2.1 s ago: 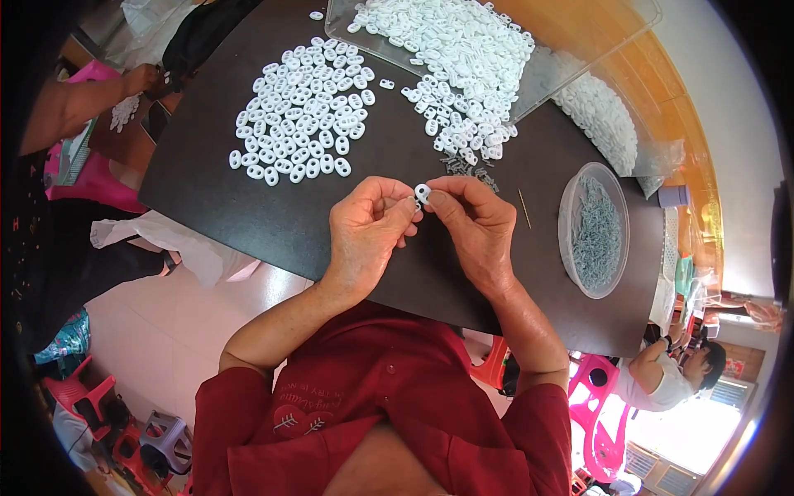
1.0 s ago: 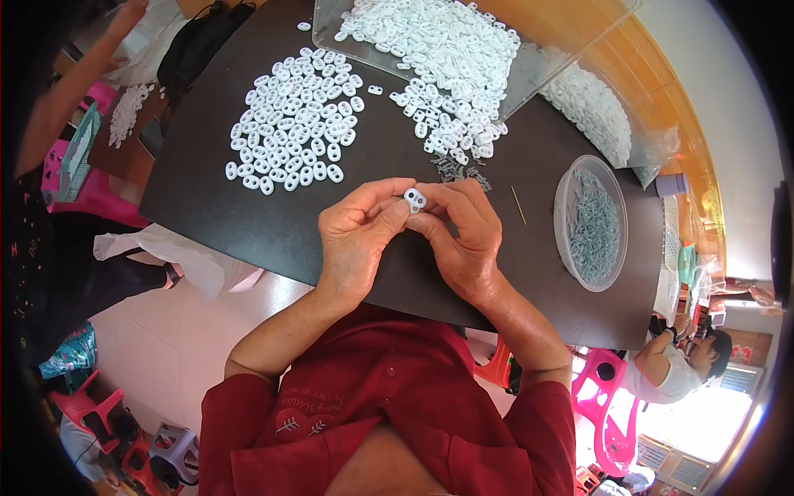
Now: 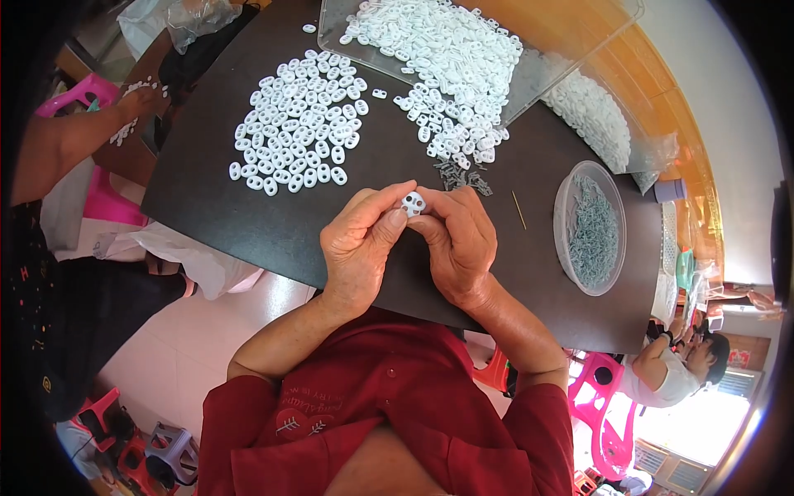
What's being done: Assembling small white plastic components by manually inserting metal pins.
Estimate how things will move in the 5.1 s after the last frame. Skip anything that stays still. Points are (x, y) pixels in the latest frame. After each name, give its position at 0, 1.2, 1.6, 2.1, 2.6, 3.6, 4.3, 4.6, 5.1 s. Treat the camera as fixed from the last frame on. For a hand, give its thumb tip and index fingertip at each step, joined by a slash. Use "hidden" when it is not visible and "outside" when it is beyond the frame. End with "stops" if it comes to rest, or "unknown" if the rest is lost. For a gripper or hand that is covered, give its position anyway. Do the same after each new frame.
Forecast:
white oval two-hole plastic shell: (413, 203) (433, 236) (439, 275) (440, 312) (502, 264) hidden hidden hidden hidden
small white plastic insert: (411, 212) (431, 243) (437, 281) (438, 316) (498, 267) hidden hidden hidden hidden
left hand: (403, 215)/(410, 187) (425, 242)/(432, 217) (428, 280)/(439, 256) (431, 316)/(443, 301) (437, 297)/(437, 265) (415, 248)/(418, 239) (383, 96)/(382, 95) (396, 99)/(392, 101) (454, 211)/(460, 200)
right hand: (414, 213)/(423, 192) (433, 241)/(442, 227) (437, 277)/(451, 267) (435, 308)/(452, 308) (505, 270)/(514, 259) (647, 101)/(649, 99) (558, 208)/(558, 201) (544, 208)/(540, 199) (465, 219)/(461, 222)

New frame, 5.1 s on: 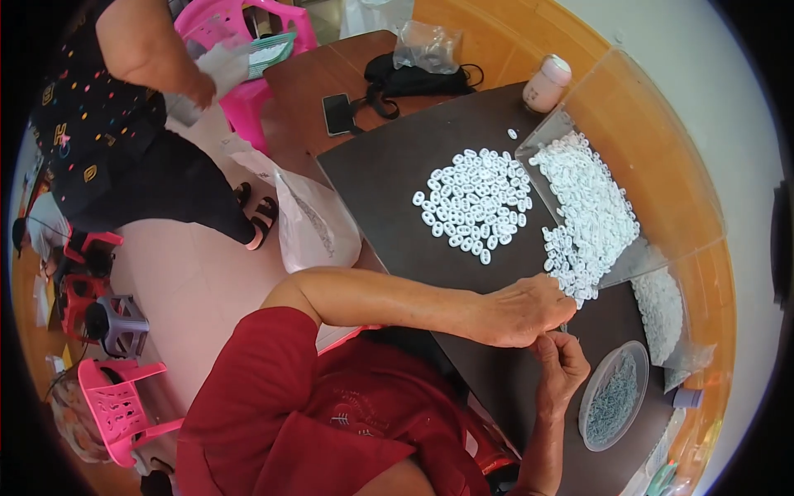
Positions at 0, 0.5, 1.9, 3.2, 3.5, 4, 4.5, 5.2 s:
small gray metal pin: hidden hidden hidden hidden (537, 328) (519, 330) (510, 332) (511, 328)
left hand: (544, 328)/(555, 321) (541, 338)/(544, 334) (499, 326)/(507, 322) (518, 330)/(524, 327) (514, 325)/(518, 324) (511, 329)/(515, 327) (506, 330)/(508, 328) (510, 335)/(517, 333)
right hand: (546, 338)/(541, 339) (545, 343)/(541, 346) (580, 314)/(581, 314) (587, 324)/(589, 320) (544, 336)/(547, 331) (523, 335)/(533, 325) (512, 338)/(523, 327) (518, 337)/(525, 332)

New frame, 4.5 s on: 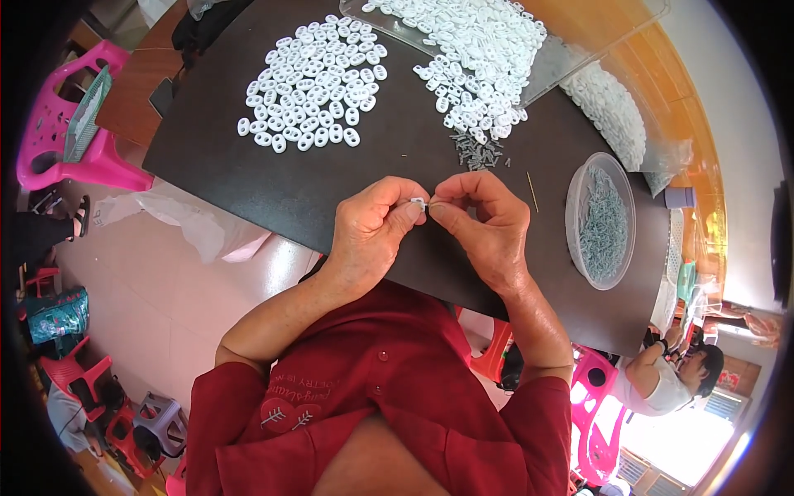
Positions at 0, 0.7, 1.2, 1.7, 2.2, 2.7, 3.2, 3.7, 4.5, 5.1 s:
small white plastic insert: (418, 202) (418, 197) (418, 193) (414, 196) (413, 199) (414, 194) (412, 196) (413, 182) stops
white oval two-hole plastic shell: hidden hidden hidden hidden hidden (433, 108) (433, 111) (443, 168) (432, 174) (432, 177)
small gray metal pin: (429, 203) (427, 198) (425, 194) (424, 195) (424, 196) (425, 192) (423, 195) (424, 177) (422, 183) (423, 185)
left hand: (420, 204)/(424, 200) (432, 206)/(436, 201) (415, 194)/(424, 189) (411, 199)/(420, 191) (410, 198)/(417, 190) (410, 198)/(419, 188) (409, 200)/(418, 189) (414, 189)/(421, 171) (414, 193)/(421, 178) (415, 195)/(421, 182)
right hand: (436, 210)/(442, 190) (443, 204)/(449, 194) (433, 196)/(431, 185) (451, 187)/(449, 178) (471, 108)/(460, 95) (456, 99)/(452, 94) (440, 111)/(439, 102) (452, 172)/(444, 152) (441, 181)/(436, 159) (444, 181)/(435, 163)

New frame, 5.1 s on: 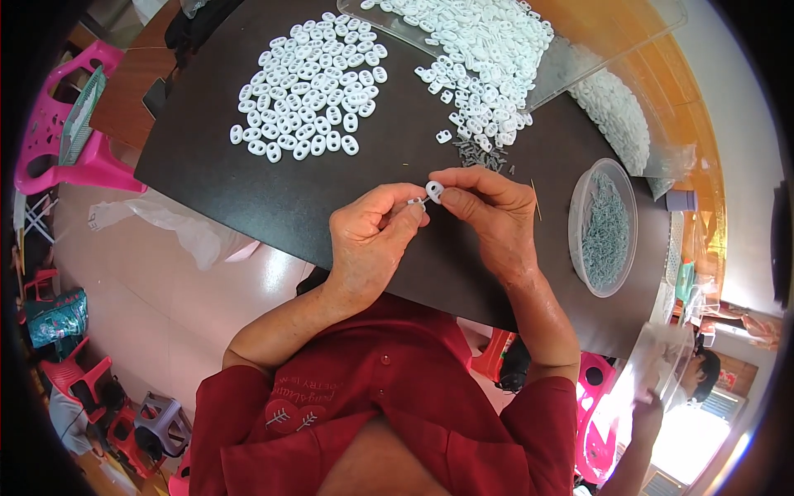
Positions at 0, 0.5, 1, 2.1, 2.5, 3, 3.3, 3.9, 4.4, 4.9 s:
small white plastic insert: (416, 202) (418, 203) (425, 206) (434, 216) (449, 227) (447, 230) (447, 231) (435, 233) (430, 239) (443, 232)
white oval two-hole plastic shell: (434, 191) (434, 195) (430, 200) (439, 210) (453, 217) (450, 220) (450, 222) (437, 226) (432, 234) (443, 227)
left hand: (417, 209)/(423, 195) (421, 210)/(422, 185) (426, 212)/(429, 183) (422, 216)/(429, 194) (443, 221)/(448, 198) (438, 231)/(446, 199) (441, 233)/(451, 203) (430, 228)/(435, 207) (425, 236)/(430, 215) (422, 227)/(442, 210)
right hand: (446, 195)/(437, 176) (445, 199)/(440, 181) (442, 205)/(437, 192) (440, 225)/(450, 201) (443, 234)/(462, 205) (442, 240)/(459, 214) (446, 235)/(462, 210) (430, 236)/(447, 212) (427, 238)/(446, 221) (449, 235)/(461, 218)

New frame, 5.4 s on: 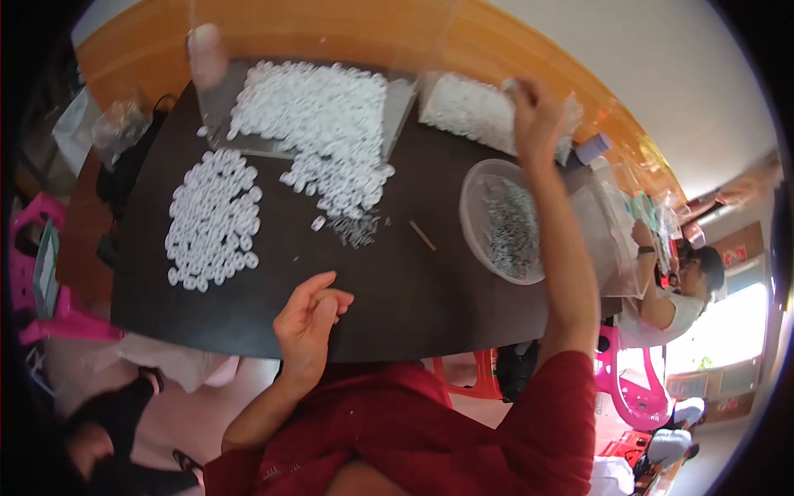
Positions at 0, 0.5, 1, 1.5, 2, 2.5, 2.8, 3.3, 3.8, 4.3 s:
small white plastic insert: (318, 223) (318, 223) (326, 237) (336, 254) (348, 273) (356, 283) (316, 291) (324, 298) stops
left hand: (333, 298)/(332, 274) (302, 239)/(302, 230) (324, 218)/(324, 213) (345, 271)/(343, 267) (355, 280)/(340, 264) (351, 285)/(359, 278) (305, 293)/(309, 285) (318, 297)/(323, 293) stops
right hand: (515, 87)/(519, 79) (427, 198)/(423, 189) (420, 224)/(417, 220) (356, 263)/(354, 265) (364, 262)/(362, 268) (380, 273)/(379, 276) (417, 239)/(415, 231) (415, 228)/(415, 223) (391, 217)/(393, 216) (391, 215)/(388, 210)

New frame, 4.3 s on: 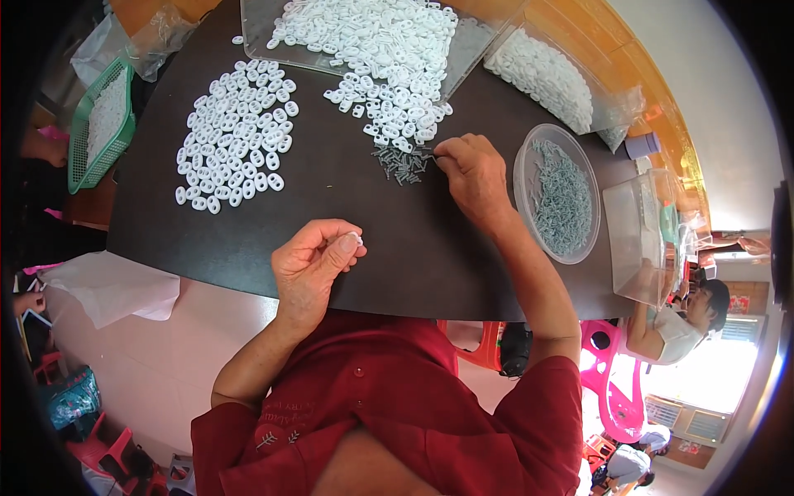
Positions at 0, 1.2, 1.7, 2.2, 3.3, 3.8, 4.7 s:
small gray metal pin: hidden hidden (418, 181) (373, 228) (368, 234) (363, 227) (354, 223)
right hand: (445, 158)/(443, 152) (441, 149)/(444, 151) (430, 183)/(430, 178) (382, 230)/(385, 216) (377, 238)/(379, 224) (369, 233)/(372, 221) (363, 224)/(364, 212)

